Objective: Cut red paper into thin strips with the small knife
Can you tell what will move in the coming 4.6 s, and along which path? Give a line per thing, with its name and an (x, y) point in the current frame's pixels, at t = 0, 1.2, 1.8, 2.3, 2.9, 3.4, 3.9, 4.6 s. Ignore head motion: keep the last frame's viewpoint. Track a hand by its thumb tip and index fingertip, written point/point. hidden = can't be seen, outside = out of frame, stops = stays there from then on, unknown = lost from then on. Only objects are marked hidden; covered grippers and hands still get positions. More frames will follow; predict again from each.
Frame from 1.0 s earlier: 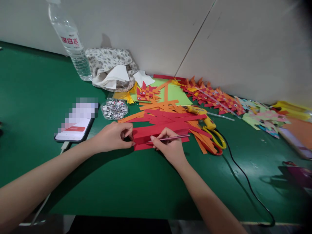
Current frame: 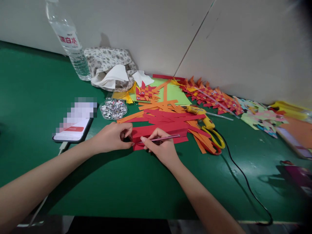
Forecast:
small pink craft knife: (160, 138) (170, 137) (161, 138) (164, 139) (158, 140) (164, 139) (159, 141) (158, 141)
right hand: (141, 138)/(151, 143) (150, 134)/(159, 140) (143, 137)/(153, 142) (145, 136)/(154, 143) (139, 139)/(149, 144) (147, 137)/(155, 143) (140, 139)/(149, 145) (139, 140)/(149, 146)

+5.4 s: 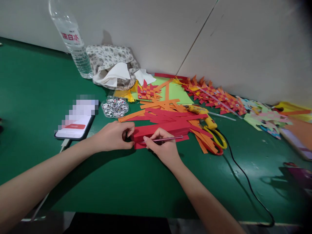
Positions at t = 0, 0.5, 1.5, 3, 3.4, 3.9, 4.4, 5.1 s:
small pink craft knife: (163, 139) (175, 136) (162, 138) (162, 138) (162, 138) (161, 139) (162, 138) (175, 136)
right hand: (144, 137)/(153, 143) (157, 133)/(166, 141) (143, 137)/(153, 142) (144, 137)/(153, 142) (144, 137)/(153, 143) (143, 138)/(152, 143) (144, 137)/(153, 143) (157, 134)/(165, 139)

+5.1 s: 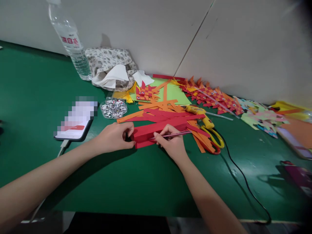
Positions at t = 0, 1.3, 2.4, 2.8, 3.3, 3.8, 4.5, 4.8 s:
small pink craft knife: (172, 135) (207, 137) (175, 135) (173, 140) (167, 146) (182, 132) (182, 131) (192, 130)
folded red paper sheet: (158, 131) (157, 112) (154, 120) (152, 127) (152, 132) (154, 128) (153, 121) (154, 126)
thin red paper strip: hidden hidden hidden hidden hidden (176, 137) (175, 130) (185, 125)
left hand: (133, 143)/(126, 137) (134, 125)/(122, 119) (133, 125)/(127, 115) (130, 123)/(126, 118) (138, 139)/(146, 133) (136, 137)/(142, 133) (130, 124)/(133, 120) (132, 128)/(137, 125)
right hand: (155, 134)/(162, 139) (192, 118)/(184, 119) (168, 130)/(166, 127) (170, 132)/(165, 133) (164, 142)/(158, 142) (180, 133)/(175, 126) (171, 132)/(174, 126) (191, 127)/(189, 123)

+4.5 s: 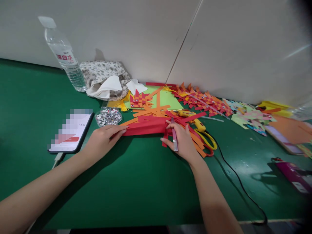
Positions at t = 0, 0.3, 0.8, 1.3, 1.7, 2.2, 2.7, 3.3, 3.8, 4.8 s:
small pink craft knife: (174, 136) (184, 134) (183, 138) (182, 135) (161, 147) (166, 147) (176, 148) (167, 142) (155, 150) (155, 149)
folded red paper sheet: (146, 128) (147, 133) (147, 134) (148, 139) (144, 140) (145, 142) (144, 142) (142, 144) (142, 138) (142, 139)
thin red paper strip: (166, 136) (174, 131) (180, 128) (184, 131) (180, 135) stops
left hand: (123, 133)/(126, 129) (126, 136)/(131, 133) (127, 138)/(132, 135) (129, 144)/(135, 140) (130, 145)/(135, 142) (131, 148)/(134, 145) (131, 148)/(134, 146) (130, 149)/(133, 148) (129, 142)/(132, 141) (130, 145)/(133, 140)
right hand: (164, 138)/(167, 131) (183, 131)/(180, 127) (171, 130)/(174, 129) (170, 134)/(173, 129) (151, 144)/(155, 143) (156, 142)/(159, 142) (161, 136)/(153, 134) (155, 135)/(152, 136) (140, 150)/(144, 144) (154, 144)/(147, 145)

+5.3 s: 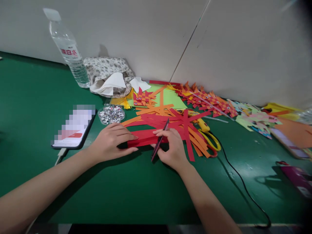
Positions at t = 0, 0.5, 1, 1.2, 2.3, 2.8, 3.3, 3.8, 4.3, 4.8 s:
small pink craft knife: (160, 141) (163, 148) (165, 150) (165, 150) (174, 147) (168, 136) (159, 141) (173, 137) (162, 141) (171, 137)
left hand: (135, 148)/(136, 140) (133, 147)/(121, 144) (131, 140)/(129, 137) (133, 149)/(140, 145) stops
right hand: (156, 142)/(157, 137) (154, 140)/(157, 136) (154, 140)/(155, 139) (154, 142)/(153, 138) (158, 138)/(153, 139) (158, 137)/(161, 136) (148, 142)/(155, 145) (162, 136)/(169, 141) (150, 141)/(157, 144) (161, 135)/(168, 140)

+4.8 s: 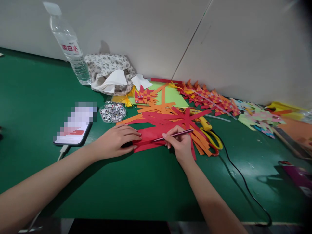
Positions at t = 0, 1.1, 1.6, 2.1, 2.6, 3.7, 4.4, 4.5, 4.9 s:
small pink craft knife: (173, 135) (178, 133) (185, 132) (191, 132) (167, 138) (179, 135) (171, 135) (176, 134) (161, 138)
right hand: (162, 133)/(169, 138) (167, 133)/(174, 137) (175, 131)/(181, 135) (179, 130)/(185, 135) (156, 138)/(162, 141) (167, 134)/(172, 137) (160, 135)/(166, 139) (164, 133)/(171, 138) (150, 138)/(156, 143)

